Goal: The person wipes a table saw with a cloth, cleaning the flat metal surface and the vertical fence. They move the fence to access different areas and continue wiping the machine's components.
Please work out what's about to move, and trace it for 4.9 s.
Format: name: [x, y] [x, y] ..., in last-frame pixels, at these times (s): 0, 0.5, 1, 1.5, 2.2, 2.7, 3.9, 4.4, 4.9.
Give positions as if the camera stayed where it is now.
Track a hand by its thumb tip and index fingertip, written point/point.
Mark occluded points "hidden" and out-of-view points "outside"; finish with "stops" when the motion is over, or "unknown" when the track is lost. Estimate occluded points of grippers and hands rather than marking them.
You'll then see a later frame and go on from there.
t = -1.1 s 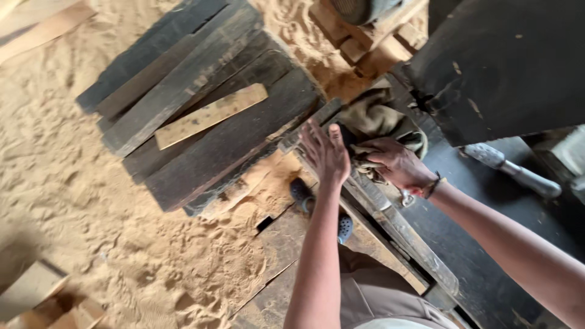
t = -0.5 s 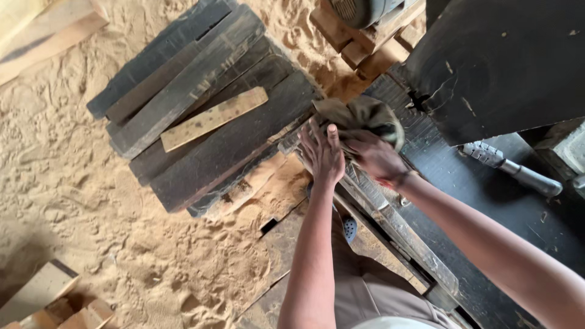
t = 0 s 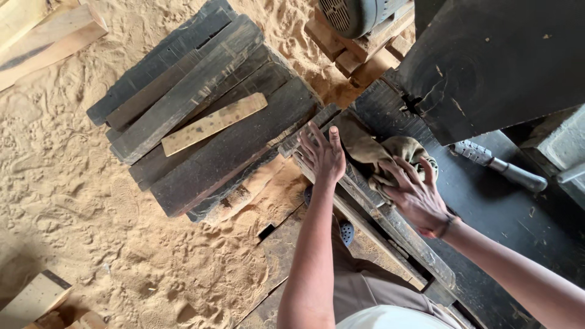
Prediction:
olive-khaki cloth rag: [388, 155] [378, 140] [430, 190] [372, 158] [427, 219] [393, 203] [378, 200] [374, 230] [342, 242]
left hand: [335, 130]/[310, 121] [345, 136]/[316, 126] [349, 139]/[319, 126] [346, 137]/[318, 123] [349, 136]/[317, 123] [351, 137]/[318, 124] [350, 172]/[358, 143] [373, 206]/[379, 194] [368, 219]/[386, 196]
right hand: [391, 200]/[378, 188] [370, 177]/[358, 165] [421, 233]/[409, 216] [377, 162]/[374, 152] [431, 242]/[423, 223] [379, 227]/[366, 208] [359, 220]/[361, 205] [377, 240]/[381, 245] [368, 262]/[371, 263]

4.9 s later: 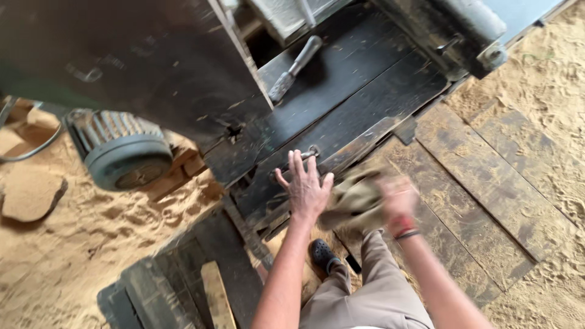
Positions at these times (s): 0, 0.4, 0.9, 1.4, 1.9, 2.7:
olive-khaki cloth rag: [356, 196] [418, 118] [409, 80] [407, 36] [347, 3] outside
left hand: [335, 174]/[316, 153] [371, 135]/[359, 108] [379, 114]/[366, 92] [418, 58]/[410, 44] [350, 3]/[345, 11] outside
right hand: [378, 176]/[380, 173] [402, 139]/[399, 132] [390, 72]/[387, 53] [416, 32]/[412, 14] outside outside

